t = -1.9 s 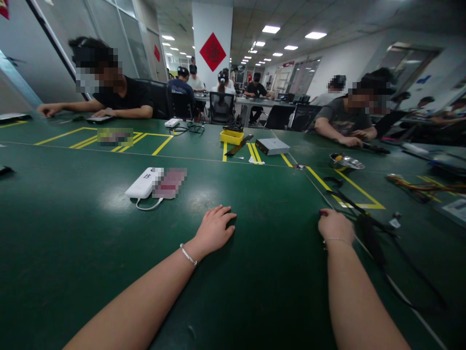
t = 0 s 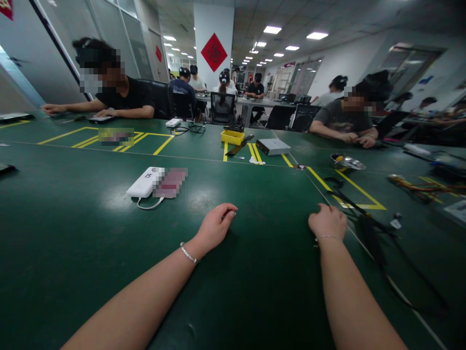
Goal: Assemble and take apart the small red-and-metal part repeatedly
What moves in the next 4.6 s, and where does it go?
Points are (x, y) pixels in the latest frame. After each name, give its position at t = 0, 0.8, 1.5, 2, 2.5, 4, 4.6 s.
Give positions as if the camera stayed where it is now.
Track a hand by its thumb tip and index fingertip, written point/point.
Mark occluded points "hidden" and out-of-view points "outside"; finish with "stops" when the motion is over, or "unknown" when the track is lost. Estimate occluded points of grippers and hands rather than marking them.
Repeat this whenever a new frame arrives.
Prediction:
left hand: (233, 214)/(237, 211) (235, 215)/(237, 210) (238, 221)/(237, 215) (234, 212)/(240, 217) (236, 212)/(239, 227) (238, 216)/(239, 215) (239, 214)/(242, 225)
right hand: (315, 213)/(317, 206) (252, 217)/(251, 212) (248, 223)/(248, 215) (253, 214)/(249, 212) (250, 214)/(247, 217) (252, 215)/(250, 214) (246, 215)/(244, 210)

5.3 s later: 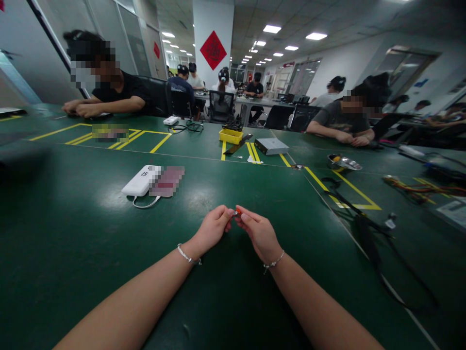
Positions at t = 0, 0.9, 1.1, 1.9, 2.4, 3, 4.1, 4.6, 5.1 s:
small metal and dark red switch body: (235, 213) (236, 215) (236, 216) (299, 206) (307, 212) (318, 219) hidden (232, 222) (236, 219)
small orange-red plastic cap: (239, 211) (239, 210) (240, 211) (300, 203) (308, 209) (317, 216) (317, 216) (317, 216) hidden
left hand: (233, 210)/(231, 222) (236, 219)/(235, 224) (236, 220)/(235, 225) (237, 224)/(239, 219) (236, 226)/(239, 224) (233, 226)/(240, 214) (236, 231)/(242, 222) (233, 227)/(238, 219) (234, 221)/(236, 214)
right hand: (242, 215)/(237, 207) (242, 217)/(239, 207) (242, 218)/(238, 208) (301, 205)/(298, 202) (321, 216)/(319, 215) (236, 229)/(232, 215) (316, 213)/(315, 211) (233, 224)/(231, 222) (308, 214)/(309, 206)

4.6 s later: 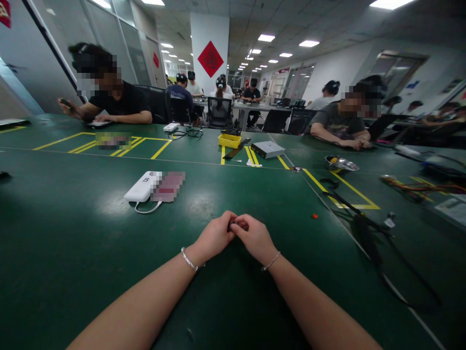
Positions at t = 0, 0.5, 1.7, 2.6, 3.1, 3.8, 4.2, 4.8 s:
small orange-red plastic cap: (315, 216) hidden (249, 220) (246, 222) (246, 216) (249, 220) (250, 225) (252, 225)
right hand: (234, 226)/(232, 224) (307, 215)/(308, 207) (251, 214)/(250, 217) (249, 219)/(249, 217) (251, 214)/(246, 215) (251, 212)/(247, 217) (250, 220)/(247, 220) (250, 213)/(248, 219)

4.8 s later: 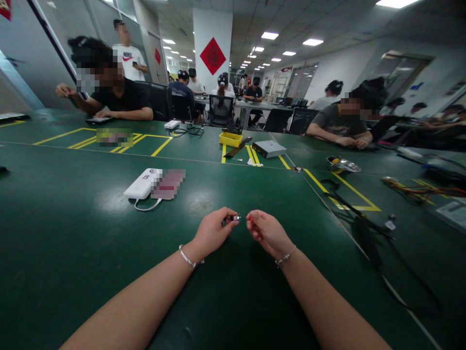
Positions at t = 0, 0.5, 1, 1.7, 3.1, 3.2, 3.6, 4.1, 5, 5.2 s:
small metal and dark red switch body: (235, 218) (236, 218) (237, 218) (234, 215) (234, 217) (236, 221) (314, 210) hidden hidden (315, 215)
small orange-red plastic cap: (253, 225) (251, 221) (243, 219) (236, 213) (238, 215) (239, 217) hidden hidden hidden hidden
right hand: (250, 212)/(248, 219) (252, 215)/(249, 212) (245, 221)/(245, 215) (240, 223)/(237, 209) (240, 222)/(237, 210) (244, 216)/(240, 211) (317, 208)/(316, 206) (320, 210)/(316, 208) (323, 223)/(313, 214) (316, 217)/(312, 212)

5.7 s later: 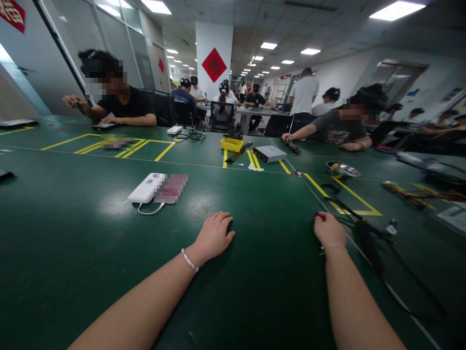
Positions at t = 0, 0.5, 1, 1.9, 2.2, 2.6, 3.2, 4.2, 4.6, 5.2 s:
small metal and dark red switch body: (317, 215) (254, 219) (235, 221) (233, 214) (235, 218) (238, 222) (237, 223) (236, 218) stops
small orange-red plastic cap: hidden (319, 223) (299, 223) (252, 223) (250, 222) (247, 221) (245, 222) (248, 220) (246, 219) (244, 216)
right hand: (318, 218)/(318, 216) (258, 222)/(253, 218) (294, 214)/(298, 205) (254, 217)/(251, 219) (252, 220)/(252, 218) (249, 225)/(248, 217) (249, 223)/(247, 219) (252, 222)/(251, 217) (249, 221)/(248, 217) (248, 218)/(243, 214)

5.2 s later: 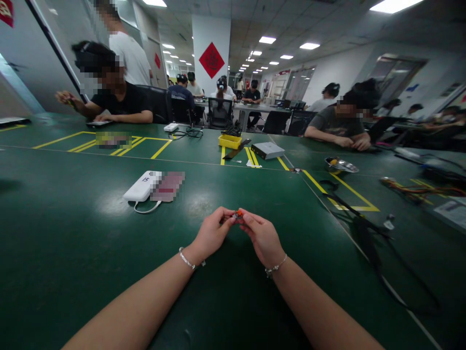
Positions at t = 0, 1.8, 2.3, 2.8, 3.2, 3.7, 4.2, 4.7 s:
small metal and dark red switch body: (236, 216) hidden (321, 221) (321, 221) (319, 218) (318, 215) (244, 218) (235, 219)
small orange-red plastic cap: (240, 213) hidden (323, 219) stops
left hand: (233, 219)/(236, 216) (233, 227)/(238, 222) (233, 228)/(238, 222) (231, 232)/(237, 217) (231, 233)/(237, 220) (232, 234)/(238, 223) (235, 228)/(238, 214) (234, 223)/(235, 219)
right hand: (245, 215)/(240, 211) (317, 217)/(314, 216) (295, 207)/(291, 200) (255, 219)/(252, 207) (323, 225)/(319, 214) (320, 218)/(320, 215) (250, 222)/(244, 216) (283, 211)/(282, 205)

